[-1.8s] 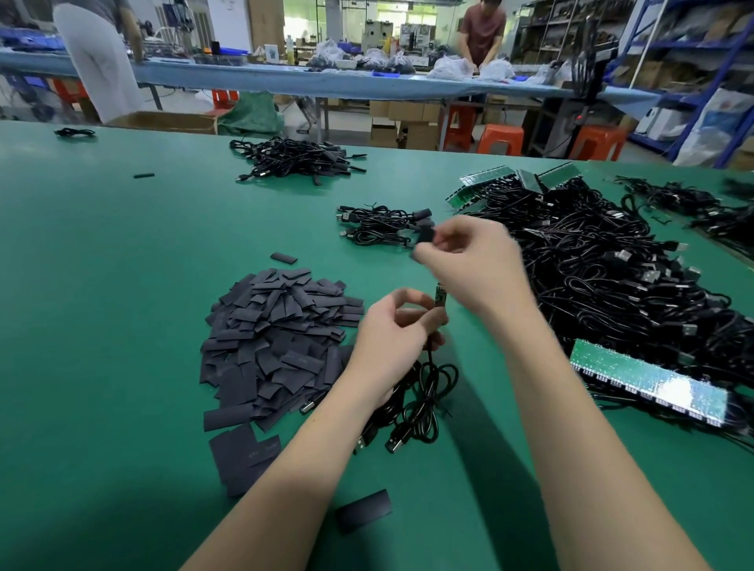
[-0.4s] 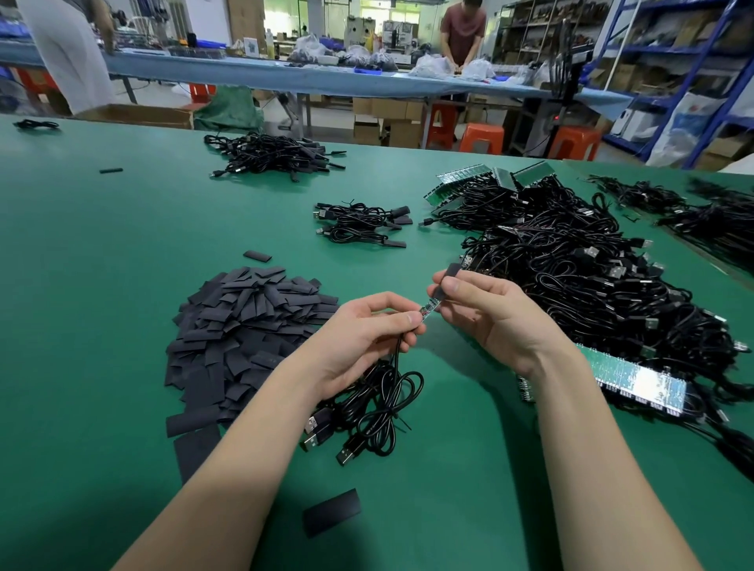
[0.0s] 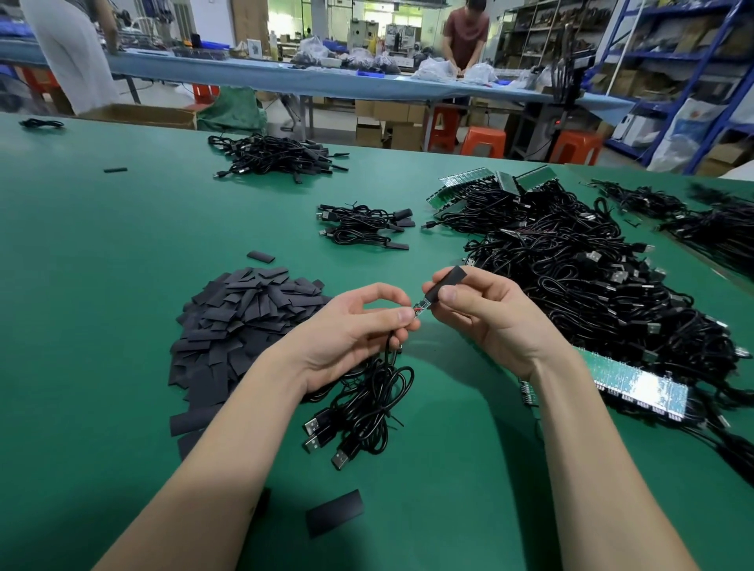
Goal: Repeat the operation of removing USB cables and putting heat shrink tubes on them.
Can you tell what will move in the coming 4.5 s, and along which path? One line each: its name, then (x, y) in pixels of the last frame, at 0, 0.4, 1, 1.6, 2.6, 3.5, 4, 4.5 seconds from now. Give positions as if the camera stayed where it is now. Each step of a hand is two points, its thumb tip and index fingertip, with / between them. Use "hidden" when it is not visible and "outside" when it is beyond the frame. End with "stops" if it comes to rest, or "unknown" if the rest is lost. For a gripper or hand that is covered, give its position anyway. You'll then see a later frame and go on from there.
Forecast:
coiled black USB cable with small circuit board: (382, 400) (379, 396) (385, 372) (388, 375) (399, 365) (417, 351) (413, 314) (373, 228)
flat black heat shrink tube: (445, 284) (431, 287) (437, 277) (427, 281) (424, 275) (445, 261) (431, 218) hidden
left hand: (413, 320)/(410, 306) (410, 316)/(401, 306) (418, 304)/(412, 295) (425, 305)/(411, 298) (411, 304)/(403, 294) (440, 352)/(433, 316) (430, 297)/(418, 281) (362, 234)/(372, 225)
right hand: (441, 292)/(434, 278) (423, 294)/(424, 278) (436, 276)/(432, 273) (424, 286)/(414, 287) (426, 275)/(423, 252) (440, 256)/(450, 230) (476, 235)/(475, 232) (445, 266)/(437, 268)

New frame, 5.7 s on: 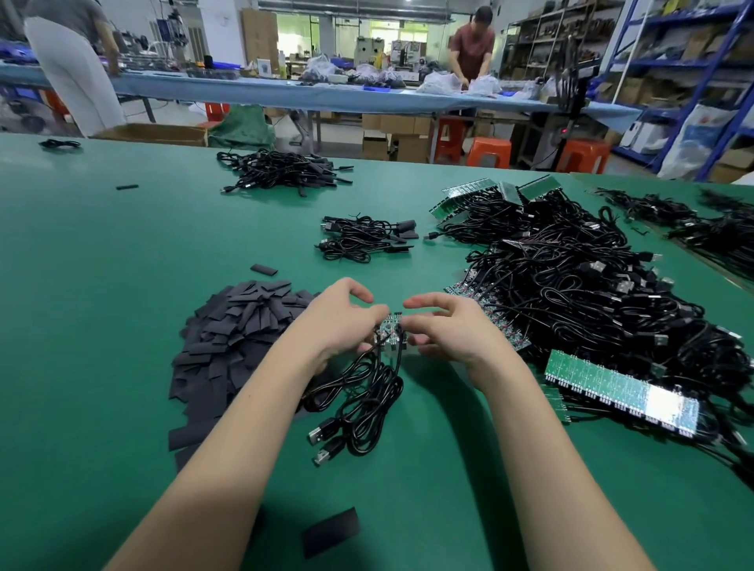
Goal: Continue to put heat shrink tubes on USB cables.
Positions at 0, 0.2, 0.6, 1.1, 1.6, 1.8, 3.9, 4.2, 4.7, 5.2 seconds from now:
coiled black USB cable with small circuit board: (369, 416) (372, 413) (374, 414) (371, 427) (381, 430) (390, 421) (398, 408) (393, 409) stops
flat black heat shrink tube: hidden hidden hidden hidden hidden hidden (402, 253) (448, 269) (430, 288) (444, 277)
left hand: (386, 306)/(373, 301) (395, 306)/(386, 302) (397, 307)/(393, 294) (393, 308)/(392, 293) (402, 303)/(393, 287) (393, 316)/(377, 299) (416, 310)/(417, 300) stops
right hand: (399, 322)/(401, 308) (399, 317)/(397, 300) (394, 318)/(400, 306) (396, 322)/(397, 308) (395, 316)/(394, 303) (402, 317)/(414, 299) (393, 254)/(401, 247) (442, 267)/(434, 264) (426, 283)/(428, 275) (442, 279)/(436, 257)

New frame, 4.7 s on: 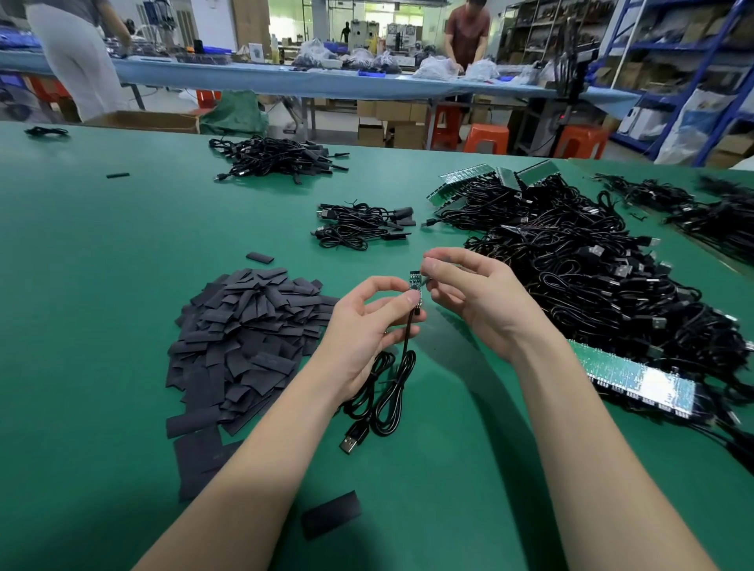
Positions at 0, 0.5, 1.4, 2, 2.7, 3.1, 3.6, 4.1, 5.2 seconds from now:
coiled black USB cable with small circuit board: (390, 398) (387, 396) (382, 402) (377, 407) (393, 377) stops
flat black heat shrink tube: (428, 273) (443, 262) (448, 272) (446, 302) (458, 271) (452, 276) (442, 287) (426, 275) (428, 281)
left hand: (417, 296)/(408, 289) (419, 298)/(413, 287) (428, 311)/(422, 295) (433, 322)/(429, 302) (436, 308)/(427, 297) (435, 308)/(431, 298) (435, 310)/(425, 303) (428, 305)/(417, 291) (426, 310)/(416, 302)
right hand: (423, 268)/(425, 260) (441, 264)/(434, 241) (447, 278)/(438, 256) (442, 304)/(427, 287) (452, 276)/(444, 269) (448, 281)/(440, 275) (438, 293)/(431, 287) (427, 273)/(423, 249) (426, 281)/(426, 258)

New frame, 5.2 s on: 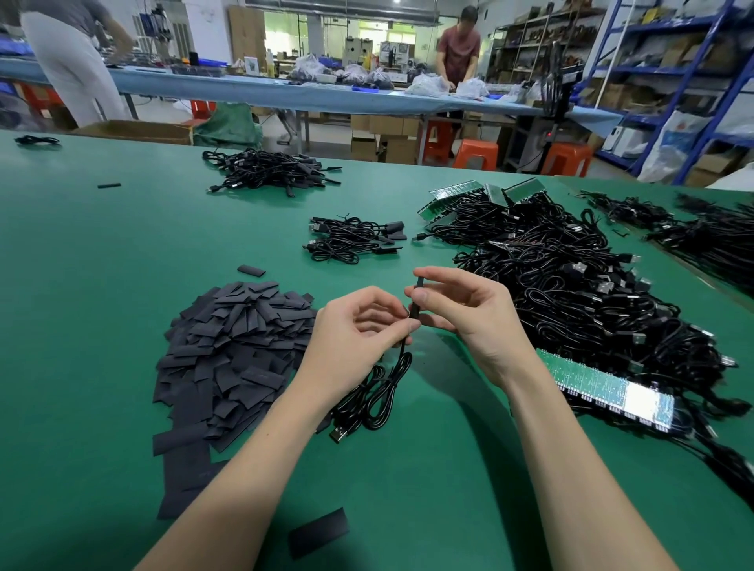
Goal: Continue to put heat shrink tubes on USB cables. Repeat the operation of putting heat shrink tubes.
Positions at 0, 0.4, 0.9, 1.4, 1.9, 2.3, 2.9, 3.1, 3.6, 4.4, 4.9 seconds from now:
coiled black USB cable with small circuit board: (382, 391) (382, 391) (388, 377) (411, 307) (371, 261) (351, 260) (352, 241) (352, 241) (352, 241) (352, 241) hidden
coiled black USB cable with small circuit board: (353, 400) (353, 400) (353, 400) (353, 400) (353, 400) (353, 400) (353, 400) (353, 400) (351, 390) (371, 395) (371, 396)
coiled black USB cable with small circuit board: hidden hidden hidden hidden (322, 386) (322, 386) (322, 386) (322, 386) (322, 385) (339, 380) (340, 383)
flat black heat shrink tube: (416, 298) (417, 299) (403, 275) (463, 234) (426, 232) (401, 272) (392, 250) stops
left hand: (415, 325)/(405, 317) (413, 325)/(404, 320) (410, 305)/(396, 304) (410, 312)/(409, 304) (372, 270)/(373, 263) (339, 264)/(341, 261) (371, 269)/(356, 259) (377, 272)/(371, 278) (372, 286)/(376, 304) (382, 300)/(380, 293) (384, 295)/(383, 291)
right hand: (415, 297)/(415, 275) (415, 297)/(416, 278) (410, 322)/(400, 312) (428, 285)/(427, 284) (400, 298)/(388, 316) (397, 306)/(386, 325) (395, 310)/(385, 327) (393, 315)/(385, 330) (378, 321)/(379, 319) (380, 304)/(380, 301) (387, 305)/(380, 297)

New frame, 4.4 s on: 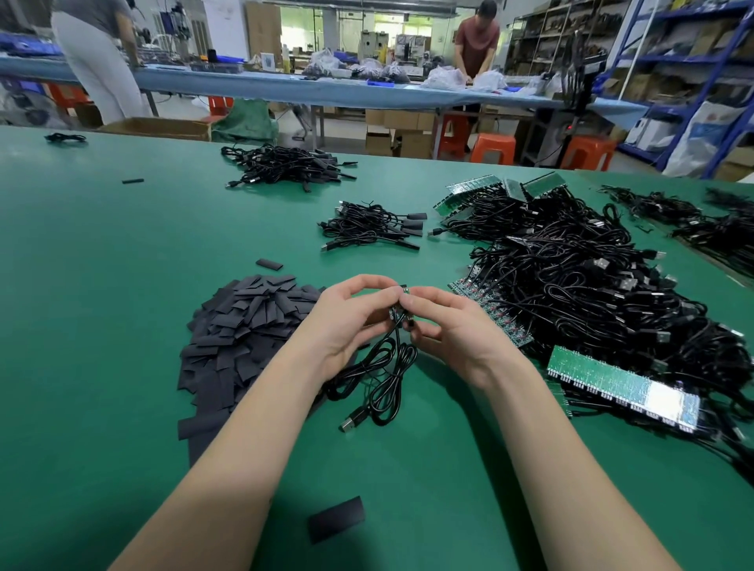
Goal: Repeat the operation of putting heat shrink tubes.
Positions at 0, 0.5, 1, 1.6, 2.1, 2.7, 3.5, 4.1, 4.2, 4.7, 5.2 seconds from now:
coiled black USB cable with small circuit board: (390, 386) (391, 387) (396, 390) (408, 391) stops
coiled black USB cable with small circuit board: (356, 372) (358, 375) (362, 378) (372, 379) (385, 379) (405, 365) (404, 367) (403, 368) (398, 363) (371, 363) (373, 370)
flat black heat shrink tube: hidden hidden hidden hidden hidden hidden (288, 301) (390, 252) (411, 241) (435, 281) (449, 277)
left hand: (399, 294)/(397, 287) (402, 289)/(400, 285) (404, 286)/(404, 285) (404, 285)/(405, 282) (399, 286)/(396, 284) (434, 316)/(429, 301) unknown
right hand: (397, 298)/(397, 295) (405, 299)/(398, 291) (409, 298)/(396, 294) (419, 300)/(389, 292) (411, 293)/(419, 287) (442, 280)/(444, 276) (289, 300)/(300, 291) (368, 251)/(375, 254) (405, 259)/(415, 256) (422, 285)/(430, 276) (444, 279)/(442, 271)

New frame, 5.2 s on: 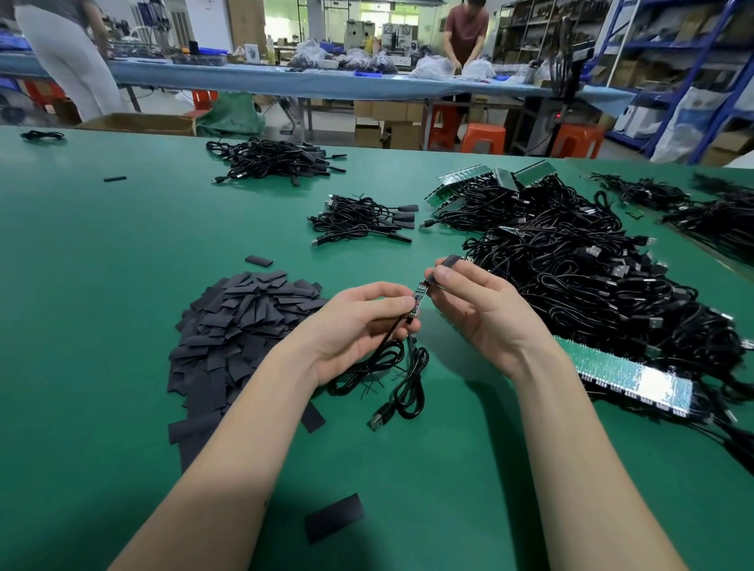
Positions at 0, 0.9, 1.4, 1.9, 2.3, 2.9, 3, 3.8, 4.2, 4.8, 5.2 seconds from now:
coiled black USB cable with small circuit board: (369, 366) (357, 366) (367, 345) (381, 336) (381, 336) (389, 334) stops
flat black heat shrink tube: (443, 270) (438, 292) (444, 284) (448, 282) (440, 284) (435, 276) stops
left hand: (413, 304)/(415, 298) (411, 318)/(409, 303) (418, 299)/(408, 295) (421, 304)/(421, 299) (420, 305)/(419, 298) (423, 300)/(419, 288) (419, 299)/(417, 287) (424, 298)/(418, 290) (424, 295)/(421, 285) stops
right hand: (438, 272)/(436, 263) (431, 308)/(432, 285) (438, 293)/(436, 280) (440, 285)/(438, 280) (434, 286)/(432, 280) (432, 277)/(429, 267) (435, 271)/(428, 260) (433, 277)/(435, 269) (430, 282)/(428, 271) (430, 279)/(425, 269) (425, 283)/(422, 275)

